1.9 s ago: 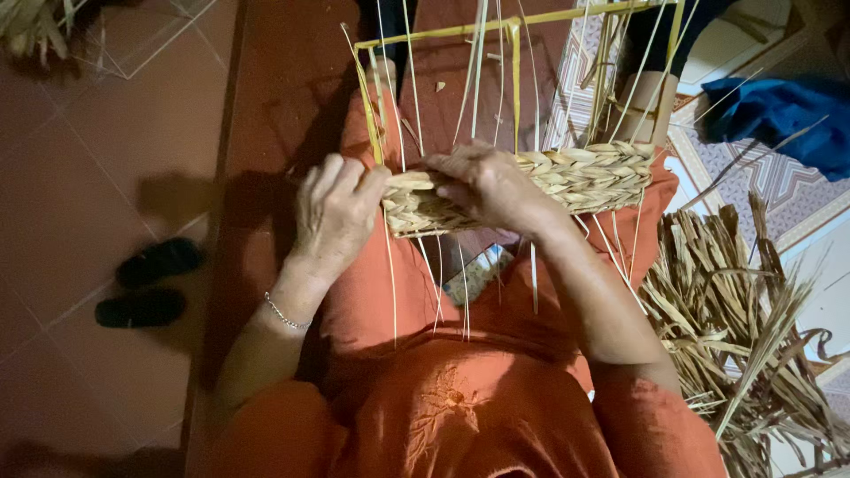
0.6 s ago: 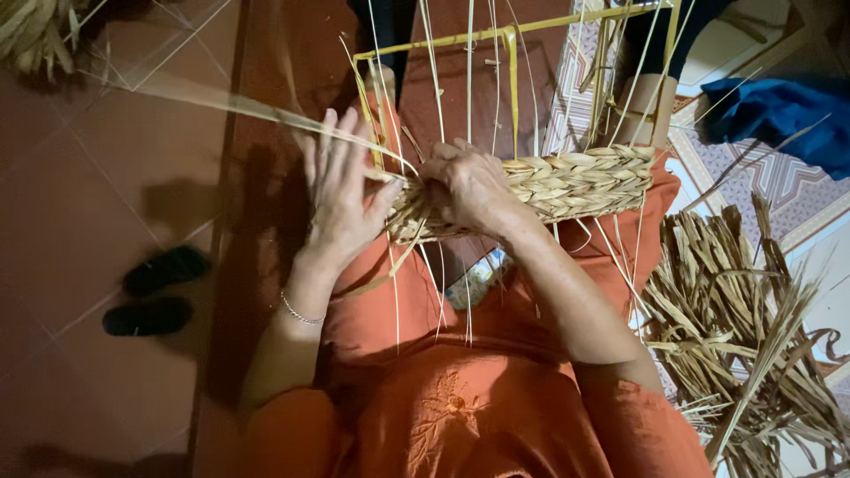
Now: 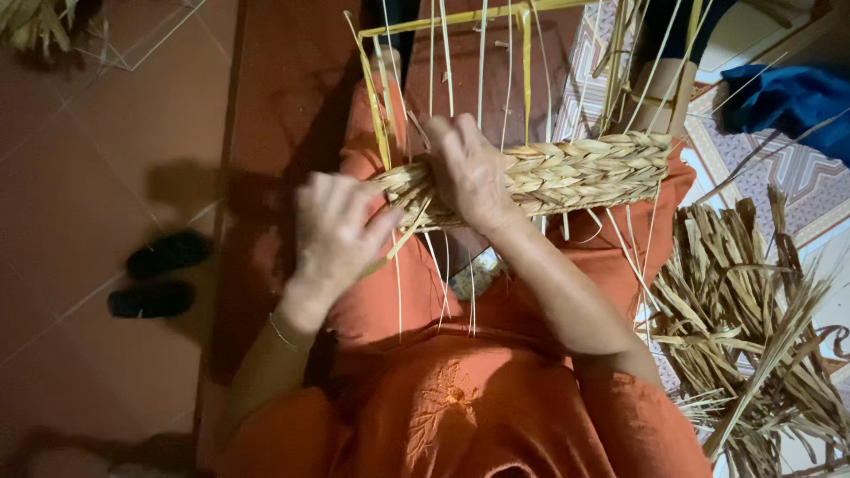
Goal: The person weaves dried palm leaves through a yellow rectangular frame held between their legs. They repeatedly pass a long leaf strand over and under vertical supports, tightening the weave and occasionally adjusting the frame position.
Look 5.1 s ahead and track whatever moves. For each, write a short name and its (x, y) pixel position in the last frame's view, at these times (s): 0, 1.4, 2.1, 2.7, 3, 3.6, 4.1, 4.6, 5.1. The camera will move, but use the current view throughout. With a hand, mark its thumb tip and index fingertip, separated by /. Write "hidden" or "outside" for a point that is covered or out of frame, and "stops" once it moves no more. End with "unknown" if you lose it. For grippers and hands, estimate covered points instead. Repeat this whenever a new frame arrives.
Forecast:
left hand: (402, 214)/(377, 196) (318, 131)/(312, 114) (380, 186)/(369, 180) (384, 189)/(376, 185) (364, 183)/(362, 176) (383, 125)/(372, 122) (351, 183)/(331, 198) (380, 170)/(379, 148) (387, 166)/(381, 136)
right hand: (429, 156)/(430, 121) (425, 159)/(428, 159) (410, 154)/(417, 155) (406, 198)/(397, 166) (407, 168)/(419, 166) (403, 184)/(405, 177) (408, 149)/(410, 149) (407, 171)/(398, 152) (381, 194)/(396, 172)

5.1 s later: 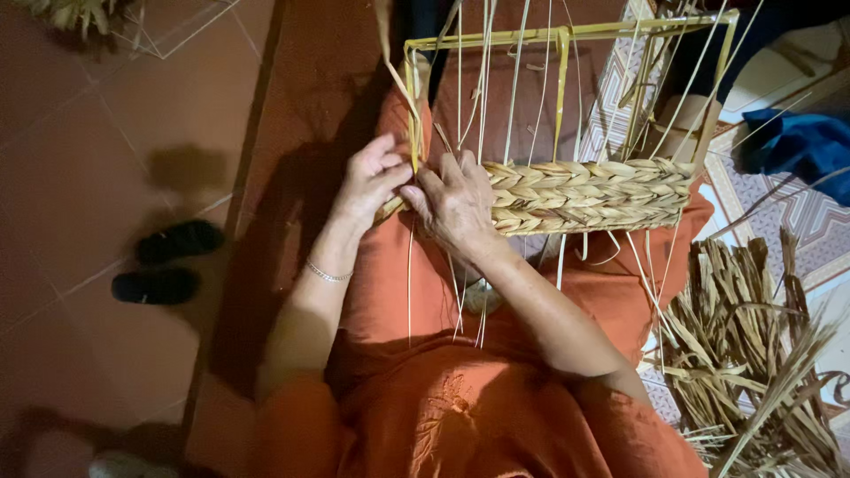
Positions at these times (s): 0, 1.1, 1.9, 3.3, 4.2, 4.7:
yellow frame with woven leaves: (560, 143) (550, 141) (547, 141) stops
left hand: (408, 170)/(404, 140) (364, 149)/(370, 143) (321, 145)/(305, 137) (377, 214)/(383, 208) (382, 181)/(382, 178) (396, 173)/(394, 153)
right hand: (403, 194)/(419, 174) (642, 236)/(638, 227) (592, 227)/(587, 219) (412, 174)/(410, 166) (417, 169)/(420, 164) (417, 167)/(418, 160)

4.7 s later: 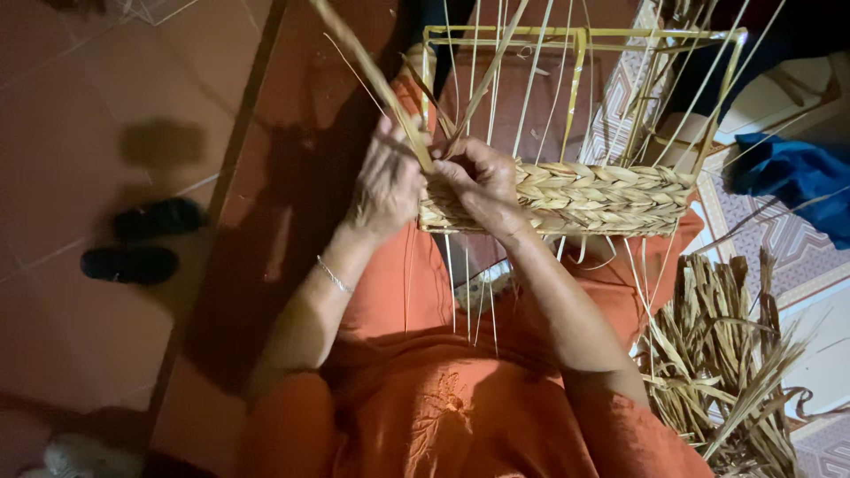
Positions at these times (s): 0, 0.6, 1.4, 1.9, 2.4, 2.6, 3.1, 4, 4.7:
yellow frame with woven leaves: (568, 146) (566, 147) (558, 155) (567, 151) (563, 133) (557, 129) (517, 138) (523, 131) (596, 153)
long dried leaf strand: hidden hidden hidden hidden hidden hidden hidden (747, 365) (681, 221)
left hand: (414, 169)/(416, 148) (401, 162)/(397, 159) (415, 165)/(418, 167) (423, 167)/(426, 143) (432, 175)/(434, 165) (433, 170)/(434, 163) (409, 154)/(410, 158) (412, 147)/(403, 149) (417, 165)/(423, 141)
right hand: (436, 164)/(438, 158) (429, 162)/(433, 155) (462, 169)/(429, 135) (466, 157)/(449, 149) (412, 194)/(418, 179) (425, 182)/(417, 187) (579, 241)/(582, 227) (725, 324)/(730, 324) (567, 186)/(565, 166)

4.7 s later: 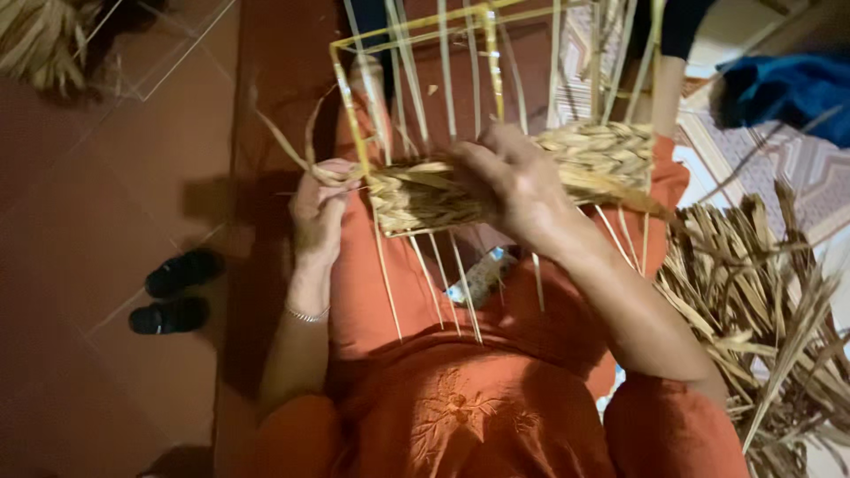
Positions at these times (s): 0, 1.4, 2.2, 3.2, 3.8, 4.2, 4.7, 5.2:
yellow frame with woven leaves: (502, 135) (473, 140) (452, 140) (465, 143) (476, 141) (478, 144) (476, 141) (473, 131)
long dried leaf strand: (591, 183) (323, 183) (364, 128) (405, 182) (486, 114) (504, 139) (463, 164) (437, 173)
left hand: (345, 192)/(342, 168) (182, 202)/(177, 188) (294, 216)/(278, 196) (357, 186)/(364, 159) (356, 161)/(363, 156) (360, 144)/(373, 161) (366, 184)/(359, 178) (371, 147)/(372, 134)
right hand: (474, 178)/(465, 159) (408, 170)/(377, 161) (345, 167)/(336, 140) (380, 158)/(380, 140) (441, 156)/(443, 157) (549, 122)/(577, 135) (430, 166)/(432, 144) (435, 173)/(454, 160)

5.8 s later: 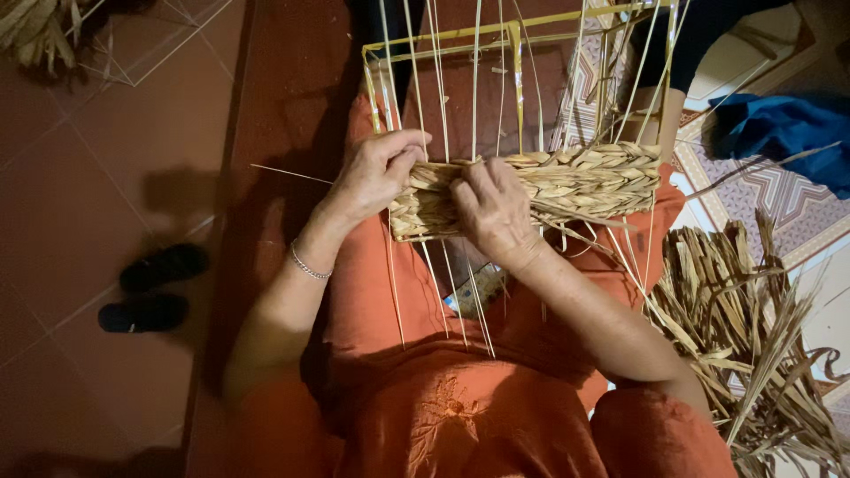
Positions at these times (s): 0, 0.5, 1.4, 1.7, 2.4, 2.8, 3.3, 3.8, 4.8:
long dried leaf strand: (531, 170) (550, 151) (561, 160) (516, 161) (580, 140) (524, 180) (531, 173) (536, 169) (557, 162)
left hand: (416, 152)/(426, 139) (416, 187)/(428, 144) (426, 158)/(423, 156) (425, 139)/(410, 87) (433, 188)/(455, 148) (452, 157)/(455, 159) (445, 149)/(442, 139) (456, 146)/(464, 142) (456, 184)/(473, 152)
right hand: (459, 198)/(462, 184) (484, 166)/(462, 154) (461, 167)/(484, 161) (483, 183)/(505, 153) (492, 167)/(482, 157) (498, 161)/(490, 160) (487, 168)/(505, 152) (509, 199)/(500, 184) (517, 175)/(508, 152)

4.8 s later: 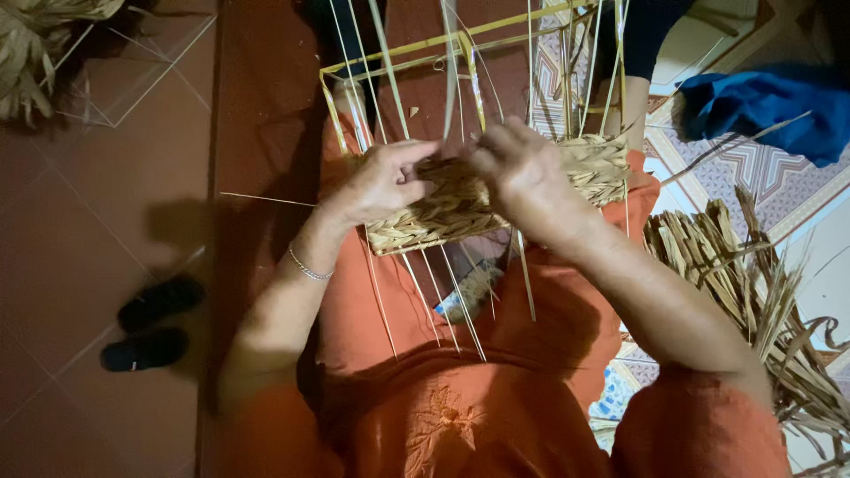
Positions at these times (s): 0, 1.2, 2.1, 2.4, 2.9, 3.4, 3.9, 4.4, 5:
yellow frame with woven leaves: (481, 141) (468, 140) (468, 142) (466, 142) (463, 140) (463, 139) (461, 139) (460, 139) (466, 146)
long dried leaf strand: (518, 157) (511, 153) (516, 169) (501, 176) (509, 159) (503, 166) (491, 172) (501, 175) (511, 171)
left hand: (425, 189)/(439, 154) (432, 141)/(431, 119) (464, 164)/(457, 164) (454, 172)/(449, 168) (444, 148)/(423, 97) (454, 170)/(465, 154) (445, 145)/(425, 117) (452, 153)/(457, 164) (371, 171)/(380, 161)
right hand: (481, 173)/(468, 152) (489, 195)/(500, 173) (500, 151)/(497, 149) (481, 160)/(494, 146) (497, 172)/(515, 146) (522, 169)/(508, 148) (471, 129)/(466, 121) (471, 124)/(463, 101) (531, 152)/(522, 149)

